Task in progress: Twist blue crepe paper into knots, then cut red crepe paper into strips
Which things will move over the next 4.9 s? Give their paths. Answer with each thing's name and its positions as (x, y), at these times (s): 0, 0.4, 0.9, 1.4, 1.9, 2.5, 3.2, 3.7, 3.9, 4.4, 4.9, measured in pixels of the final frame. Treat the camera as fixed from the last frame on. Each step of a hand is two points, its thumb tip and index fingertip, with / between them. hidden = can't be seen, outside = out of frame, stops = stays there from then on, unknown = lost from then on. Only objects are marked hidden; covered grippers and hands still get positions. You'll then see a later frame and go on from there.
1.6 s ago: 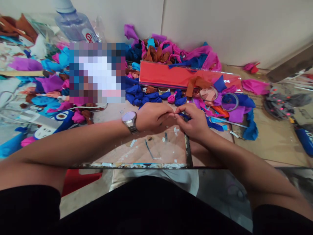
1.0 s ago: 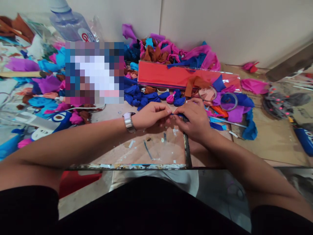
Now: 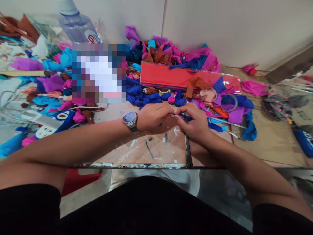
left hand: (173, 118)/(173, 116) (175, 115)/(173, 113) (175, 114)/(177, 112) (175, 111)/(170, 109) (174, 111)/(173, 109) (174, 109)/(172, 108) (174, 112)/(173, 112) (174, 113)/(177, 112) (174, 113)/(176, 111) (175, 111)/(173, 112) (175, 111)/(174, 113)
right hand: (176, 116)/(176, 116) (175, 116)/(176, 116) (175, 113)/(176, 114) (175, 115)/(173, 111) (175, 115)/(173, 111) (174, 114)/(174, 110) (175, 114)/(176, 112) stops

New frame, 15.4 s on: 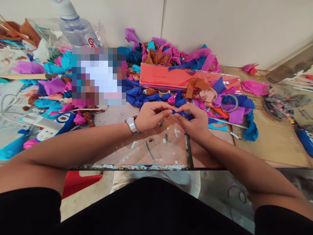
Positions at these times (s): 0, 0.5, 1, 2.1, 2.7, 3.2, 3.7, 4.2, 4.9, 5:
left hand: (174, 112)/(174, 111) (176, 114)/(175, 110) (176, 112)/(177, 110) (175, 112)/(179, 111) (176, 114)/(171, 111) (174, 117)/(171, 110) (175, 117)/(174, 110) (174, 113)/(174, 110) (176, 119)/(177, 111) (176, 118)/(177, 111)

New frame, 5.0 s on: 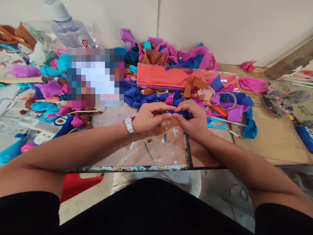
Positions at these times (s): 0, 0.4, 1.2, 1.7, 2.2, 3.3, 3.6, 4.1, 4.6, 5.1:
left hand: (174, 117)/(175, 110) (172, 112)/(170, 107) (173, 113)/(171, 109) (174, 116)/(175, 111) (171, 109)/(172, 105) (174, 116)/(172, 109) (173, 115)/(173, 111) (173, 113)/(174, 108) stops
right hand: (173, 114)/(175, 113) (173, 115)/(173, 110) (172, 117)/(174, 112) (173, 115)/(176, 113) (174, 113)/(174, 111) (174, 114)/(174, 107) (173, 115)/(174, 109) (172, 116)/(174, 109) (175, 114)/(174, 113) (175, 115)/(170, 108)

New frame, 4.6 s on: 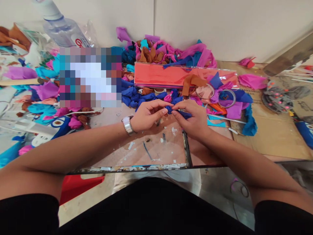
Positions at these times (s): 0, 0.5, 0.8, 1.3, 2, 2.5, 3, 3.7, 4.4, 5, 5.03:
right hand: (173, 113)/(173, 111) (173, 114)/(167, 107) (172, 115)/(167, 109) (171, 115)/(172, 111) (171, 115)/(172, 111) (170, 115)/(171, 112) (171, 113)/(172, 113) (171, 114)/(173, 116) (171, 115)/(174, 115) (172, 114)/(173, 112) (172, 114)/(173, 112)

